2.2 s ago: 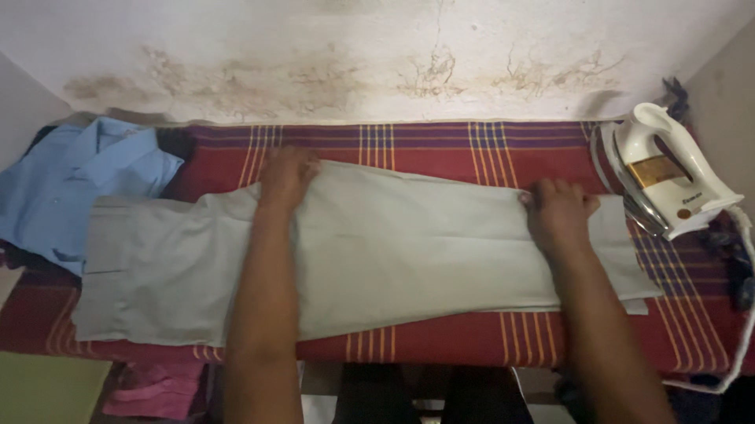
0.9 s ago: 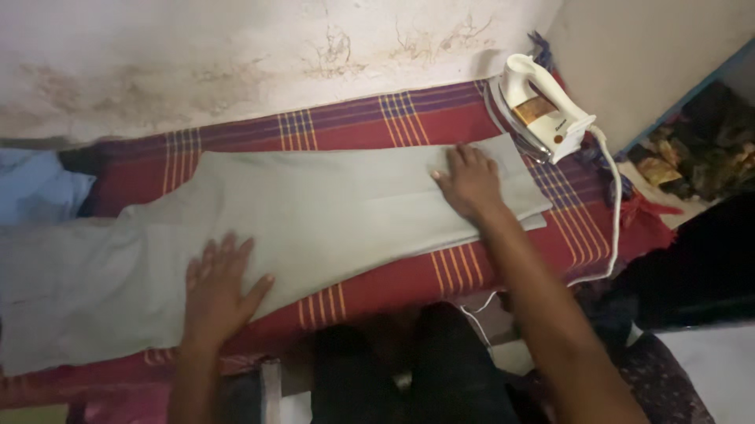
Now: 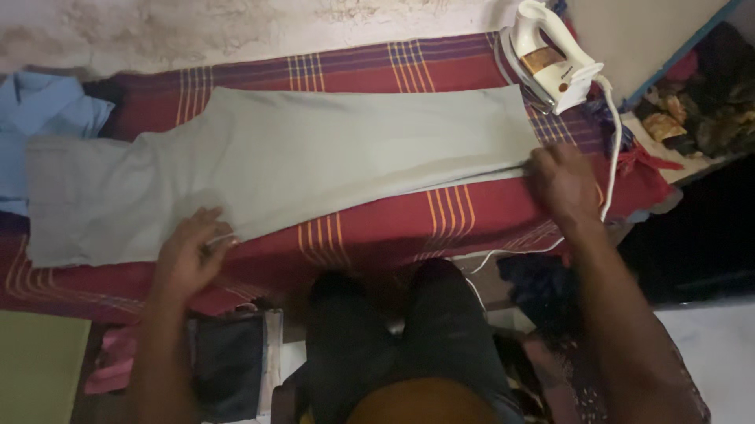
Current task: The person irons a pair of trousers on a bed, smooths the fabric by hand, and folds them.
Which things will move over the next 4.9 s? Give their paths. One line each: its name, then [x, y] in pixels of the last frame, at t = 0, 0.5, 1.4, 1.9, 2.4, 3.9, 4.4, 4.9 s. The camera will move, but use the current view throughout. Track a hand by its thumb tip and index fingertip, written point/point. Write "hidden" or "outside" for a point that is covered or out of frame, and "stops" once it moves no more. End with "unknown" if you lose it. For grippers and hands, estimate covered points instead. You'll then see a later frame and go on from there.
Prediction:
left hand: [235, 242]/[227, 229] [234, 245]/[227, 240] [195, 246]/[199, 225] [157, 253]/[156, 238] [147, 195]/[154, 187] [250, 247]/[251, 214] [220, 226]/[213, 219] [333, 124]/[309, 100]
right hand: [531, 168]/[534, 159] [546, 168]/[547, 163] [545, 165]/[544, 157] [546, 177]/[545, 170] [551, 173]/[545, 168] [529, 181]/[528, 167] [500, 178]/[501, 161] [432, 126]/[457, 98]

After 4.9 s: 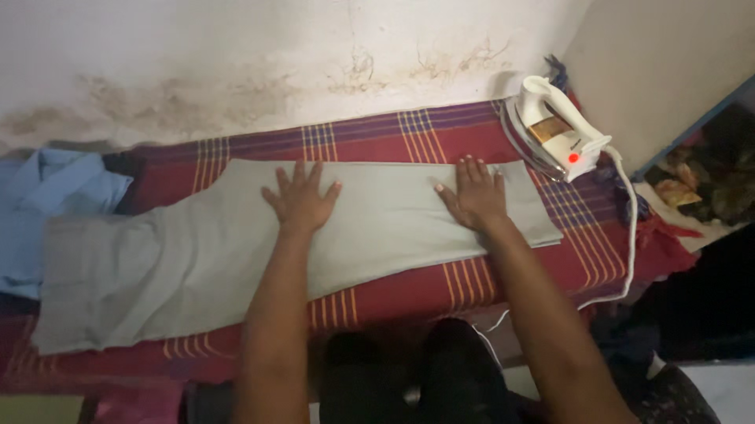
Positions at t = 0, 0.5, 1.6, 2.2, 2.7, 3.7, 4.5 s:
white electric iron: [553, 131] [553, 131] [553, 131] [553, 131] [553, 131] [534, 127] [579, 157]
left hand: [340, 187]/[316, 163] [333, 190]/[319, 165] [405, 259]/[399, 218] [350, 272]/[346, 239] [299, 284]/[281, 253] [454, 222]/[450, 178] [463, 230]/[442, 177]
right hand: [438, 187]/[461, 159] [458, 179]/[487, 156] [459, 180]/[475, 154] [402, 259]/[416, 218] [499, 244]/[530, 211] [523, 107]/[550, 108] [573, 131]/[606, 139]

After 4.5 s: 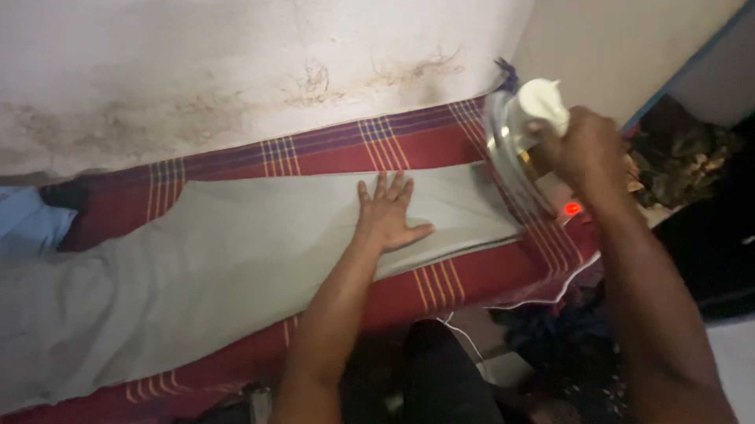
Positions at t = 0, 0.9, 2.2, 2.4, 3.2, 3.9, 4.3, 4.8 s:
white electric iron: [538, 155] [472, 191] [403, 202] [388, 188] [329, 185] [278, 180] [258, 178] [243, 174]
left hand: [432, 232]/[408, 179] [388, 272]/[369, 222] [250, 200]/[227, 174] [240, 193]/[226, 171] [227, 189]/[204, 168] [189, 189]/[178, 169] [182, 187]/[176, 179] [184, 194]/[171, 195]
right hand: [531, 129]/[563, 134] [457, 165]/[481, 164] [383, 190]/[408, 172] [360, 176]/[383, 154] [293, 185]/[317, 152] [240, 168]/[270, 152] [216, 166]/[253, 150] [198, 157]/[239, 145]

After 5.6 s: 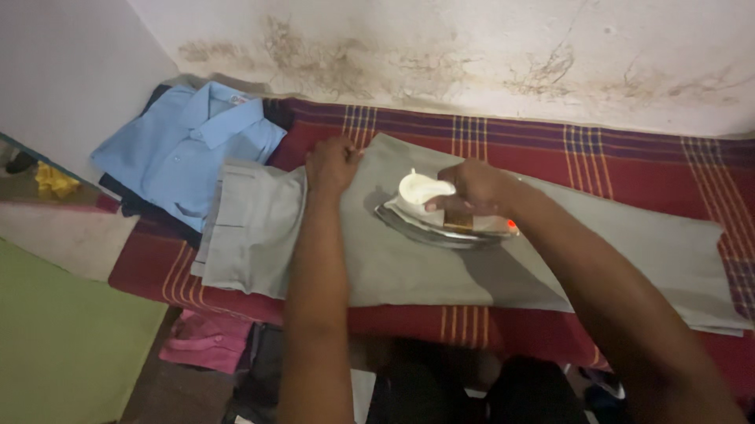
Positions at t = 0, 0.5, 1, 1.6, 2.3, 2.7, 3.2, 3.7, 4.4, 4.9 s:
white electric iron: [446, 217] [450, 270] [447, 274] [495, 303] [641, 356] [654, 359] [623, 272] [600, 276] [570, 237] [554, 216]
left hand: [363, 153]/[351, 150] [362, 152]/[350, 146] [364, 201]/[360, 188] [357, 254]/[337, 225] [362, 251]/[344, 219] [494, 243]/[477, 202] [492, 241]/[474, 200] [492, 236]/[474, 188] [456, 176]/[456, 158] [456, 165]/[452, 157]
right hand: [428, 211]/[439, 192] [438, 273]/[443, 247] [429, 277]/[442, 253] [475, 301]/[483, 275] [640, 323]/[660, 338] [648, 315]/[676, 338] [620, 232]/[643, 247] [582, 256]/[604, 243] [550, 215]/[580, 210] [538, 191]/[564, 193]

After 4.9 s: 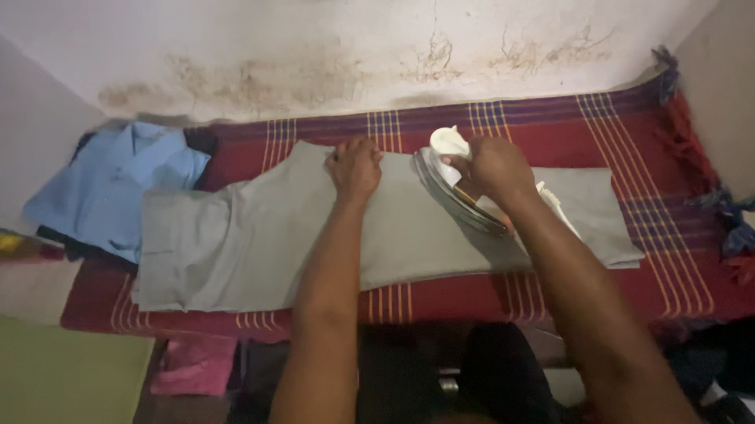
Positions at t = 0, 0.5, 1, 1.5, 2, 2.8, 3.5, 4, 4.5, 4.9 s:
white electric iron: [464, 184] [459, 185] [540, 196] [588, 212] [606, 218] [624, 261] [614, 203] [616, 214] [603, 243] [576, 243]
left hand: [380, 156]/[375, 149] [383, 161]/[379, 153] [393, 215]/[376, 183] [402, 250]/[378, 205] [401, 254]/[377, 209] [400, 260]/[378, 214] [397, 262]/[376, 215] [389, 263]/[369, 217] [386, 267]/[365, 218] [370, 272]/[347, 220]
right hand: [442, 164]/[470, 161] [438, 158]/[462, 153] [524, 183]/[535, 161] [572, 203]/[591, 177] [600, 183]/[631, 187] [617, 228]/[649, 226] [615, 167]/[654, 164] [606, 192]/[625, 173] [609, 235]/[598, 204] [571, 240]/[574, 210]

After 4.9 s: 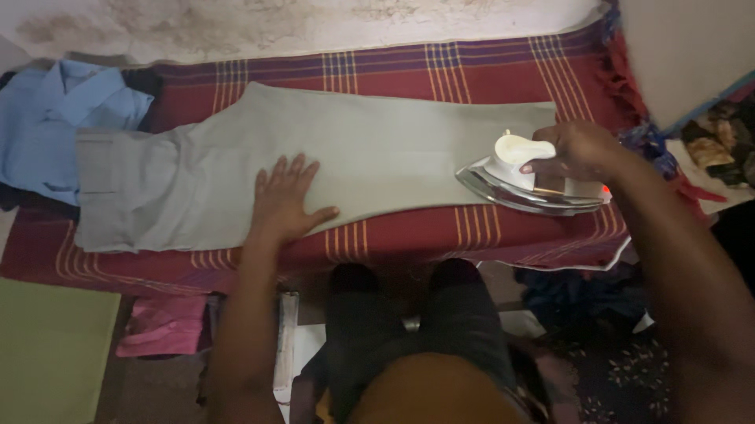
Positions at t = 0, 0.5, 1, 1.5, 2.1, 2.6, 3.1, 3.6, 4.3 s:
white electric iron: [533, 179] [479, 190] [436, 197] [375, 202] [314, 207] [406, 200] [498, 202] [458, 175] [431, 151]
left hand: [338, 212]/[313, 162] [283, 204]/[255, 161] [265, 202]/[240, 160] [231, 174]/[237, 161] [186, 160]/[220, 154] [196, 167]/[220, 166] [233, 175]/[227, 165] [346, 157]/[324, 122] [329, 146]/[308, 116]
right hand: [529, 175]/[532, 148] [477, 189]/[478, 170] [425, 201]/[434, 177] [363, 207]/[369, 180] [295, 209]/[307, 181] [389, 199]/[397, 168] [487, 196]/[491, 174] [438, 159]/[462, 142] [409, 139]/[423, 118]

